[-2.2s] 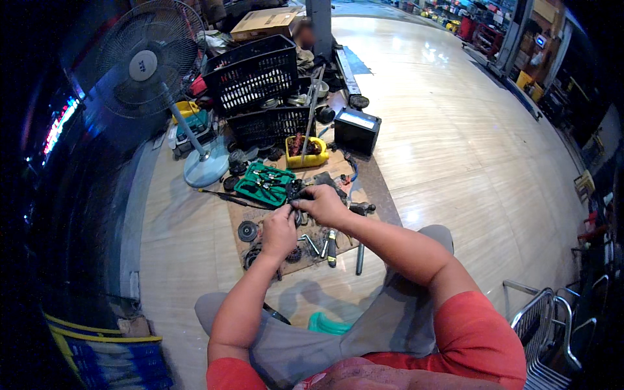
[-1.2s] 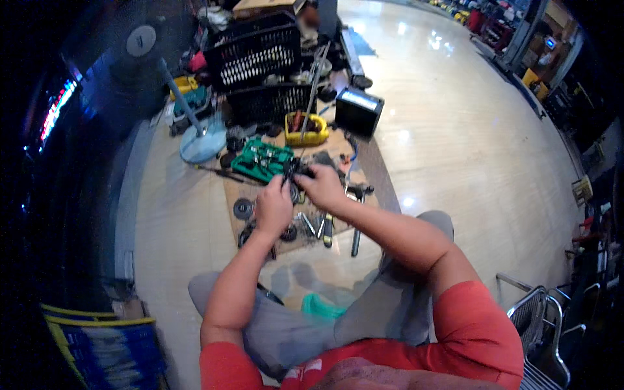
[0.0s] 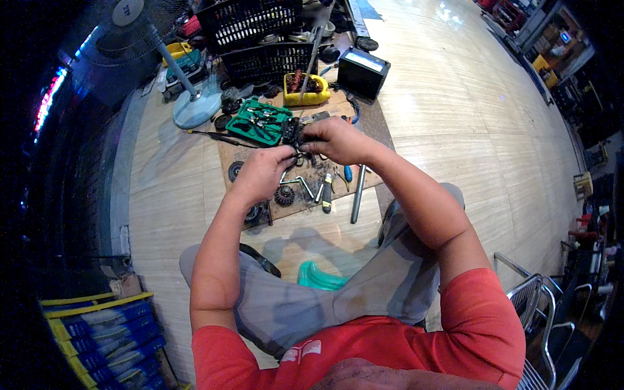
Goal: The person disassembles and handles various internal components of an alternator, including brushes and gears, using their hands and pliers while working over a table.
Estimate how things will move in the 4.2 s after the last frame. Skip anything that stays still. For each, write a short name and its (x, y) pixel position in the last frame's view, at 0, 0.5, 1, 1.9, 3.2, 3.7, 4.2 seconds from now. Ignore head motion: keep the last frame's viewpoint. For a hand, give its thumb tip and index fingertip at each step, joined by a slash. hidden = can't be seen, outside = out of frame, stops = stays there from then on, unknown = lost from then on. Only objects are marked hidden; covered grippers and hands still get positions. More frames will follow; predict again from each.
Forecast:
small thin metal wire piece: (297, 150) (289, 140) (290, 144) (294, 142) (303, 148) (289, 137) (302, 146)
left hand: (291, 161)/(292, 157) (283, 148)/(285, 146) (288, 153)/(285, 151) (291, 148)/(287, 148) (297, 159)/(297, 157) (280, 139)/(282, 136) (293, 158)/(295, 154)

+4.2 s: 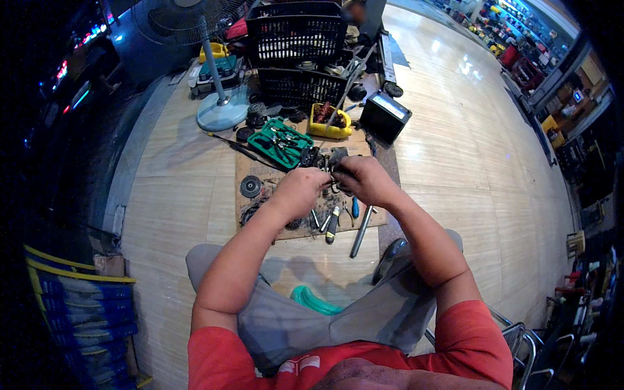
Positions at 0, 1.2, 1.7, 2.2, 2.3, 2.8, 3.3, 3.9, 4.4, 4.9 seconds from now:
small thin metal wire piece: (332, 175) (334, 171) (335, 170) (334, 168) (338, 165) (335, 167) (337, 166) (338, 165) stops
left hand: (323, 184)/(324, 181) (330, 178)/(336, 182) (332, 179)/(329, 176) (334, 177)/(331, 173) (337, 173)/(339, 174) (331, 178)/(329, 174) (334, 179)/(328, 174) (333, 175)/(336, 174) (332, 175)/(332, 179) (326, 171)/(338, 171)
right hand: (338, 176)/(343, 173) (339, 162)/(334, 164) (338, 162)/(340, 163) (339, 160)/(340, 162) (341, 155)/(339, 156) (339, 157)/(338, 164) (342, 156)/(340, 163) (344, 154)/(341, 158) stops

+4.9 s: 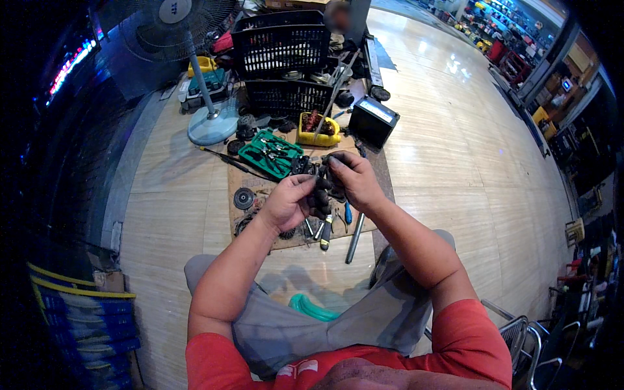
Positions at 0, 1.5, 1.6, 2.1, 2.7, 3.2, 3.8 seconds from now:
small thin metal wire piece: (325, 171) (340, 170) (341, 169) (335, 169) (331, 172) (326, 174) (324, 174)
left hand: (311, 180)/(323, 179) (336, 180)/(340, 187) (337, 180)/(339, 187) (330, 183)/(324, 184) (329, 182)/(336, 182) (325, 183)/(320, 184) (322, 180)/(317, 180)
right hand: (330, 161)/(325, 164) (344, 154)/(340, 157) (344, 154)/(340, 157) (339, 156)/(336, 160) (335, 165)/(328, 166) (331, 168)/(327, 168) (328, 172)/(325, 173)

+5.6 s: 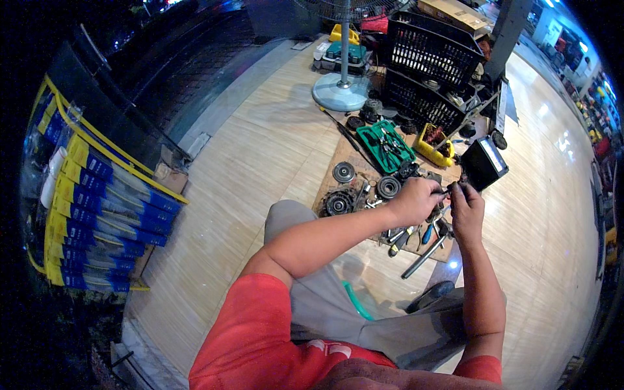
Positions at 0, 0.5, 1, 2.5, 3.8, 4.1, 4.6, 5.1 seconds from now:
small thin metal wire piece: (449, 192) (448, 193) (432, 192) (430, 190) (429, 178) (432, 179) (435, 183) (439, 184)
left hand: (442, 198)/(440, 195) (443, 194)/(437, 191) (436, 188)/(440, 186) (432, 182)/(430, 182) (427, 161)/(425, 165) (430, 169)/(427, 171) (426, 177)/(425, 176) (433, 181)/(430, 186)
right hand: (455, 187)/(451, 189) (454, 187)/(450, 192) (433, 201)/(429, 208) (428, 201)/(431, 201) (438, 194)/(438, 180) (437, 191)/(435, 181) (442, 190)/(440, 182) (445, 192)/(448, 187)

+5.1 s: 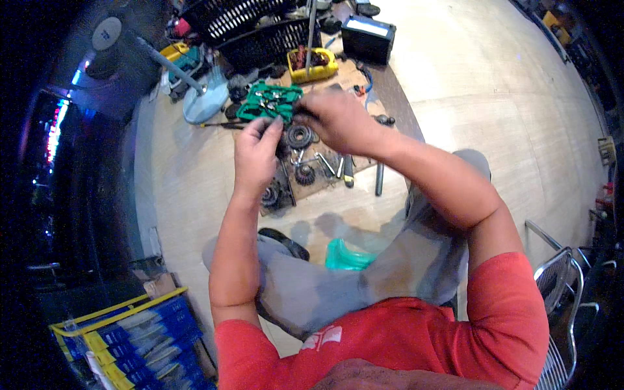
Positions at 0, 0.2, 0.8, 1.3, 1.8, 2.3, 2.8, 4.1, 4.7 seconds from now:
small thin metal wire piece: (288, 119) (289, 124) (292, 123) (293, 123) (294, 125) stops
left hand: (280, 122)/(284, 127) (282, 133)/(276, 123) (288, 126)/(288, 128) (285, 130)/(282, 123) (288, 130)/(286, 129) (291, 135)/(286, 128) (285, 133)/(288, 132) (291, 134)/(291, 132) (293, 137)/(290, 130)
right hand: (300, 120)/(300, 112) (298, 123)/(302, 119) (309, 121)/(312, 114) (302, 122)/(308, 113) (304, 125)/(311, 116) (305, 123)/(313, 117) (305, 129)/(304, 116) (308, 127)/(305, 115) (313, 122)/(311, 117)

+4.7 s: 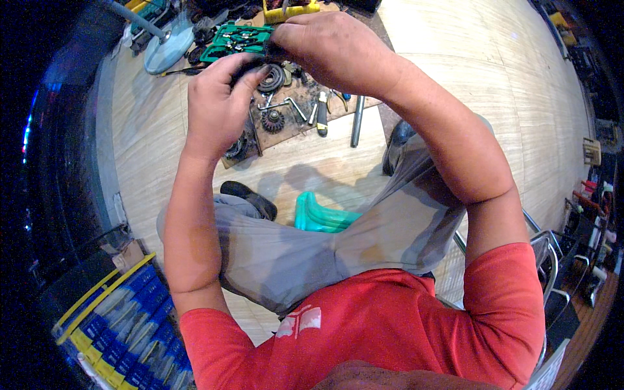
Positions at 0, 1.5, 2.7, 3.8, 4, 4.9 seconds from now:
small thin metal wire piece: (267, 60) (263, 67) (268, 79) (269, 80) (268, 80) (265, 76)
left hand: (261, 72)/(258, 63) (255, 78)/(260, 73) (253, 87)/(250, 84) (252, 90)/(251, 88) (254, 90)/(251, 87) (250, 85)/(244, 87)
right hand: (290, 52)/(286, 46) (282, 72)/(279, 63) (290, 83)/(293, 77) (295, 82)/(294, 81) (293, 85)/(293, 81) (283, 79)/(287, 66)

